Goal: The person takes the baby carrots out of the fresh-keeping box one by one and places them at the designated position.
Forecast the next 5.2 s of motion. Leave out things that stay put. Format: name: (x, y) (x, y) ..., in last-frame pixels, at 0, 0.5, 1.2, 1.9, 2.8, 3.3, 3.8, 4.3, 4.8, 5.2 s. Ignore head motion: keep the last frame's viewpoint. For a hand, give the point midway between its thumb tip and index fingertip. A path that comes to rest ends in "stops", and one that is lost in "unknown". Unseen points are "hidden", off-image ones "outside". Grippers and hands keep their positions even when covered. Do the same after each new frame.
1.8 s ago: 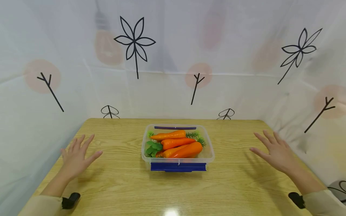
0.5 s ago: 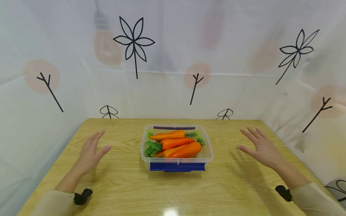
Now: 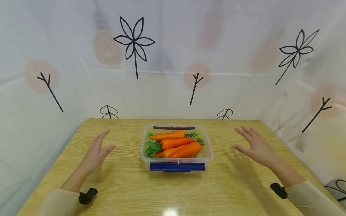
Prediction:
left hand: (115, 137) (122, 138) (131, 139) (138, 139) (147, 143) stops

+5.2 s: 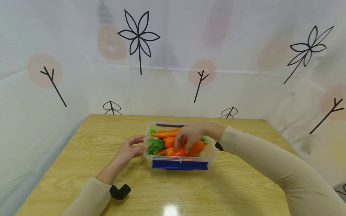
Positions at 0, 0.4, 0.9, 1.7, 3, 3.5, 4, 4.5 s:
deep orange carrot with feathery leaves: (189, 149) (190, 150) (186, 144) (171, 127) (175, 141) (179, 133) (190, 129) (206, 123)
right hand: (185, 152) (185, 154) (181, 142) (185, 116) (185, 140) (191, 136) (202, 133) (217, 129)

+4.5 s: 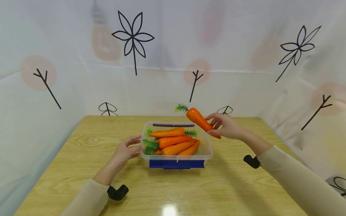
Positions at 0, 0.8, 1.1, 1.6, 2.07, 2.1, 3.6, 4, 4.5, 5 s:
deep orange carrot with feathery leaves: (202, 122) (220, 129) (224, 131) (226, 135) (222, 138) (222, 138) (226, 141) (222, 137) stops
right hand: (212, 127) (227, 131) (231, 133) (232, 137) (228, 140) (228, 140) (231, 136) (229, 130) (222, 124) (216, 120)

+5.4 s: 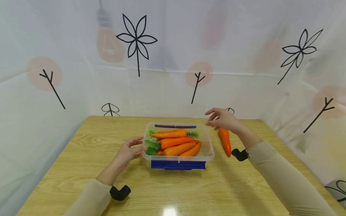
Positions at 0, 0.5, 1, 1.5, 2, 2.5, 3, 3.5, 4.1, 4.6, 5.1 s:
light orange carrot with feathery leaves: (171, 134) (171, 134) (171, 134) (171, 134) (171, 134) (170, 135) (169, 125) (166, 121) (174, 134) (177, 134) (177, 134)
right hand: (211, 120) (200, 120) (187, 121) (177, 127) (170, 132) (169, 135) (167, 121) (176, 115) (187, 135) (179, 133) (175, 133)

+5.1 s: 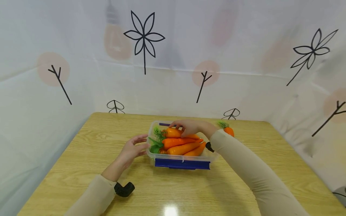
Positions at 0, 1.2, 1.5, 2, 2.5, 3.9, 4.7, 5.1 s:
light orange carrot with feathery leaves: (182, 134) (193, 126) (199, 125) (209, 126) (221, 127) (240, 139) (240, 142) (237, 141)
right hand: (179, 133) (192, 123) (199, 121) (210, 121) (222, 122) (243, 131) (245, 136) (240, 135)

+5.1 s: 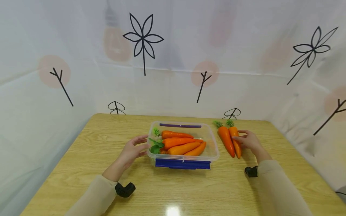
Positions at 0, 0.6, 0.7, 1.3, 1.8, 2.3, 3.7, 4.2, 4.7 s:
right hand: (241, 135) (246, 130) (246, 127) (238, 121) (224, 121) (208, 122) (180, 142) (179, 141) (181, 136)

